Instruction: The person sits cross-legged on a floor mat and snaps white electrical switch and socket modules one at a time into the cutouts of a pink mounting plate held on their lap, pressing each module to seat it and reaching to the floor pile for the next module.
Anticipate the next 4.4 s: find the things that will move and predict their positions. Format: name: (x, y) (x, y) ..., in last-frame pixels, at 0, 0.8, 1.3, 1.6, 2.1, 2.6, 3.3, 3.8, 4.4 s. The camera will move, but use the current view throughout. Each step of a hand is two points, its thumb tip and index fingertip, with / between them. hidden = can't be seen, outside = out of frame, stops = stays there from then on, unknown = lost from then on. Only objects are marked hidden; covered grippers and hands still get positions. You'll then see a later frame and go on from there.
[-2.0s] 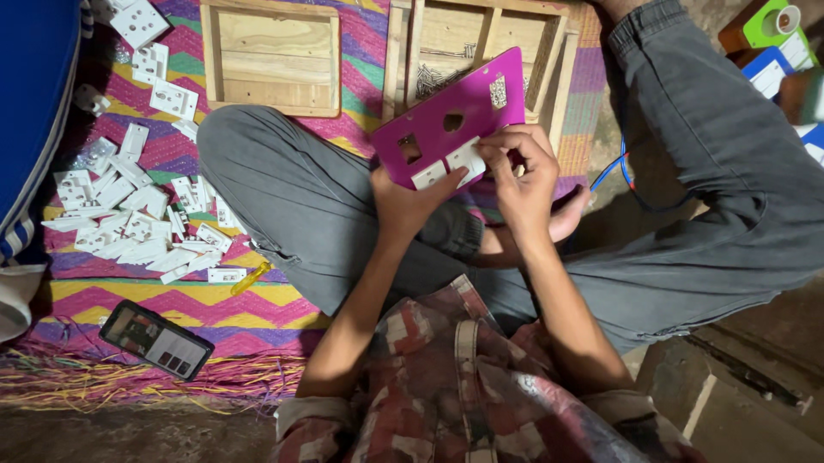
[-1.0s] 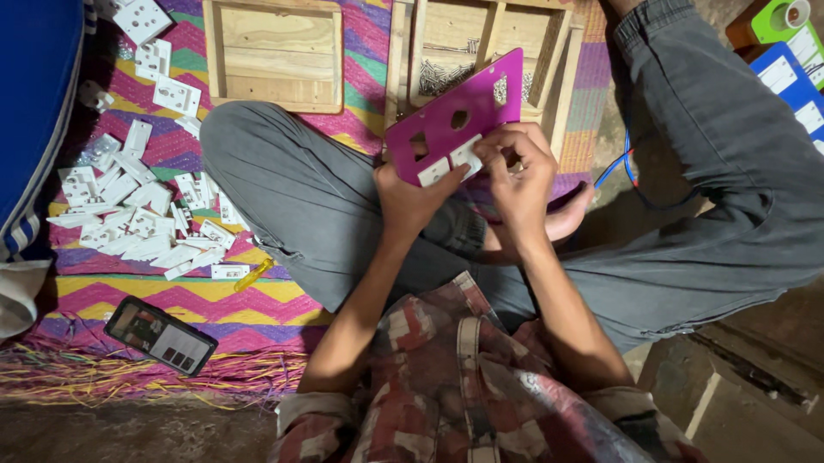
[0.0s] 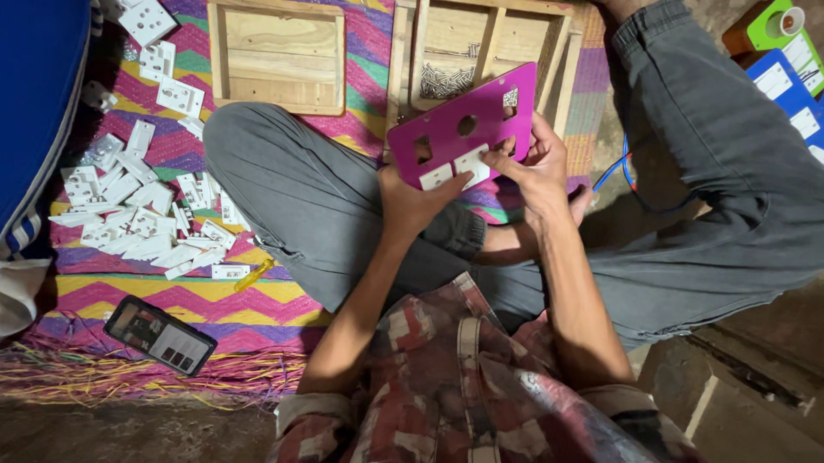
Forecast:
pink mounting plate with white modules: (462, 129) (460, 127) (460, 128) (463, 128) (481, 126) (508, 136) (387, 101) (410, 104) (416, 105)
left hand: (469, 174)/(450, 153) (467, 175)/(440, 155) (467, 175)/(443, 156) (469, 175)/(445, 155) (486, 182)/(419, 119) (495, 205)/(512, 150) (372, 138)/(390, 110) (365, 130)/(399, 109) (371, 129)/(405, 109)
right hand: (481, 159)/(502, 109) (479, 155)/(500, 107) (479, 159)/(497, 113) (480, 155)/(499, 112) (530, 138)/(532, 110) (557, 137)/(553, 113) (514, 94)/(508, 83) (504, 108)/(501, 95) (508, 92)/(510, 91)

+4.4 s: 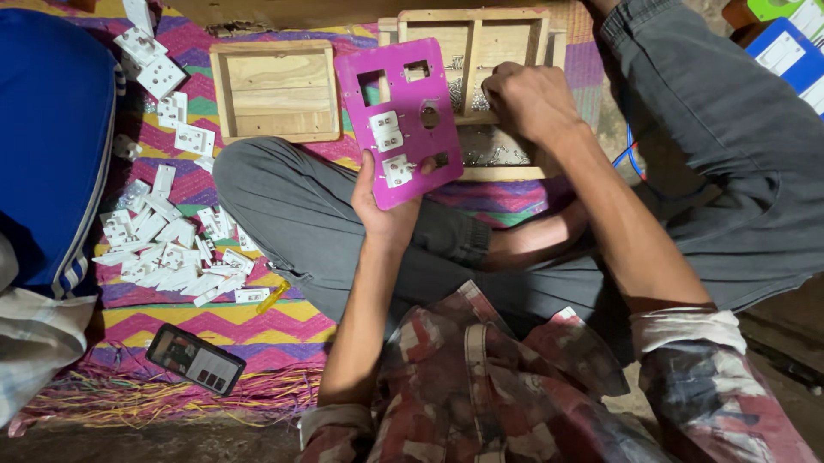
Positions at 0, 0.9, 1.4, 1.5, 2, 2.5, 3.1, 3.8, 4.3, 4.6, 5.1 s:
pink mounting plate with white modules: (400, 122) (403, 122) (404, 121) (404, 121) (411, 121) (417, 123) (424, 126) (423, 126) (427, 127) (431, 127) (417, 125)
left hand: (360, 150)/(391, 128) (365, 151)/(392, 128) (367, 153)/(393, 130) (368, 153)/(395, 129) (373, 152)/(402, 130) (377, 149)/(410, 130) (379, 150)/(416, 134) (378, 151)/(417, 133) (381, 150)/(420, 133) (387, 153)/(423, 137) (358, 153)/(406, 129)
right hand: (496, 97)/(497, 96) (497, 103)/(490, 102) (491, 101)/(493, 93) (494, 101)/(496, 92) (500, 98)/(504, 92) (430, 129)/(428, 117) (431, 126)/(428, 111) (432, 128)/(429, 115) (435, 129)/(435, 114) (427, 133)/(450, 118) (426, 147)/(441, 127)

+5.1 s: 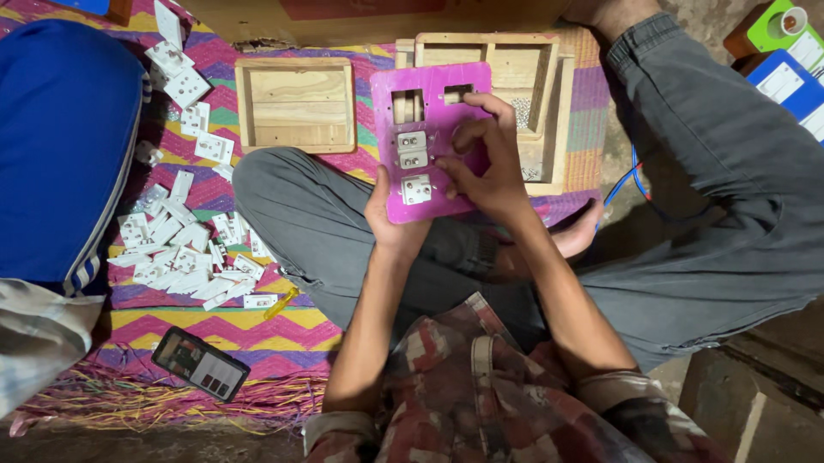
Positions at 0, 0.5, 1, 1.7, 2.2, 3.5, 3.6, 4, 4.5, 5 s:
pink mounting plate with white modules: (433, 141) (431, 142) (434, 144) (417, 127) (413, 133) (407, 141) (408, 141) (414, 141) (479, 160) (450, 244)
left hand: (375, 166)/(421, 144) (376, 170)/(418, 149) (377, 170)/(417, 150) (377, 147)/(398, 131) (379, 155)/(403, 140) (363, 170)/(388, 147) (363, 169)/(390, 145) (369, 169)/(398, 145) (495, 228)/(456, 170) (486, 248)/(471, 208)
right hand: (440, 162)/(456, 144) (442, 164)/(446, 147) (450, 170)/(454, 146) (491, 182)/(504, 164) (509, 19)/outside (532, 273)/(513, 249) (527, 276)/(506, 248) (535, 266)/(515, 248) (490, 226)/(504, 185) (486, 237)/(483, 208)

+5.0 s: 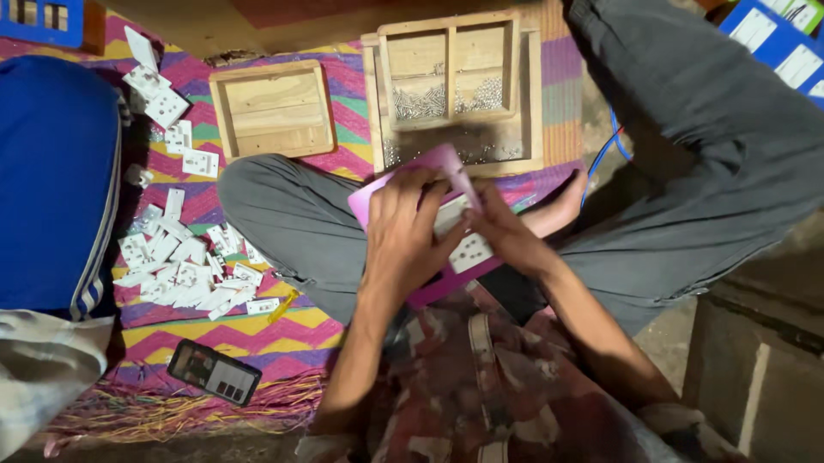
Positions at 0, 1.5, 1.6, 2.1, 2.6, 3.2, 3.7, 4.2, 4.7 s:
pink mounting plate with white modules: (431, 225) (394, 224) (393, 224) (394, 224) (397, 225) (400, 227) (402, 228) (404, 226) (418, 216)
left hand: (463, 223)/(442, 186) (417, 217)/(398, 198) (417, 215)/(398, 198) (419, 217)/(405, 204) (422, 219)/(409, 204) (424, 221)/(411, 208) (428, 223)/(413, 208) (457, 285)/(430, 210) (466, 277)/(416, 191)
right hand: (469, 215)/(463, 187) (403, 100)/(409, 101) (414, 96)/(421, 104) (465, 191)/(460, 187) (446, 212)/(441, 203) (434, 209)/(438, 192) (434, 209)/(444, 194) (458, 186)/(450, 179) (488, 177)/(461, 166)

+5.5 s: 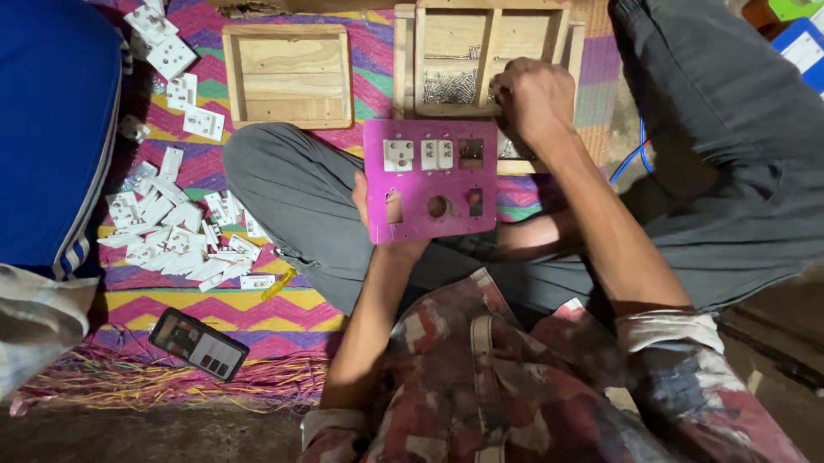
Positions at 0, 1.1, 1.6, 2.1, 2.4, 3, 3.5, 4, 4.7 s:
left hand: (355, 177)/(401, 151) (390, 178)/(399, 151) (387, 165)/(407, 148) (379, 163)/(425, 153) (386, 169)/(414, 154) (406, 174)/(410, 153) (403, 178)/(401, 153) stops
right hand: (502, 92)/(496, 88) (492, 155)/(493, 142) (483, 160)/(481, 144) (485, 162)/(483, 147) (487, 164)/(484, 148) (488, 166)/(483, 153) (484, 180)/(483, 150) (485, 175)/(488, 149) (484, 176)/(474, 144)

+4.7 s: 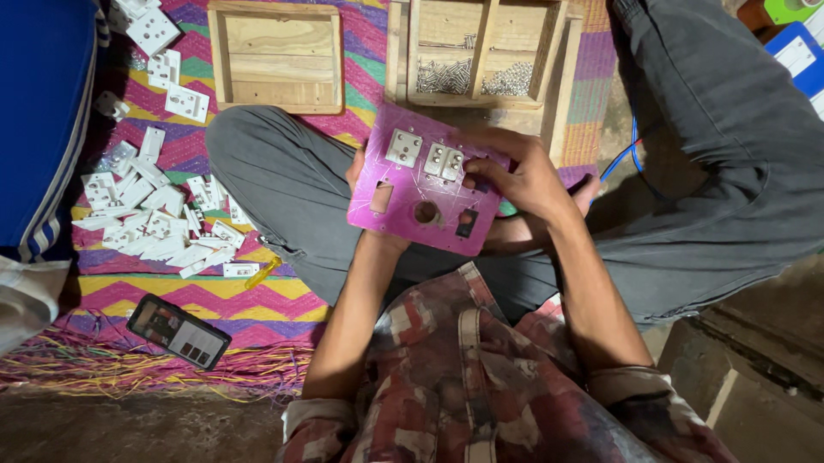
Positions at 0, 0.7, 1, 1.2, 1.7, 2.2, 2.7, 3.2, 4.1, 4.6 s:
pink mounting plate with white modules: (429, 179) (422, 172) (425, 166) (463, 91) (391, 124) (409, 116) (392, 117) (394, 97) (396, 92) (397, 87)
left hand: (386, 164)/(390, 140) (367, 160)/(397, 135) (339, 155)/(393, 122) (387, 159)/(417, 126) (419, 161)/(422, 140) (442, 137)/(448, 131) (419, 136)/(417, 115) (426, 143)/(432, 130) (425, 147)/(429, 134) (425, 148)/(427, 135)
right hand: (473, 169)/(463, 136) (506, 139)/(483, 121) (506, 157)/(483, 136) (516, 132)/(502, 130) (484, 140)/(475, 152) (453, 121)/(445, 123) (219, 239)/(194, 213) (192, 197)/(158, 142) (103, 186)/(102, 165) (178, 170)/(184, 134)

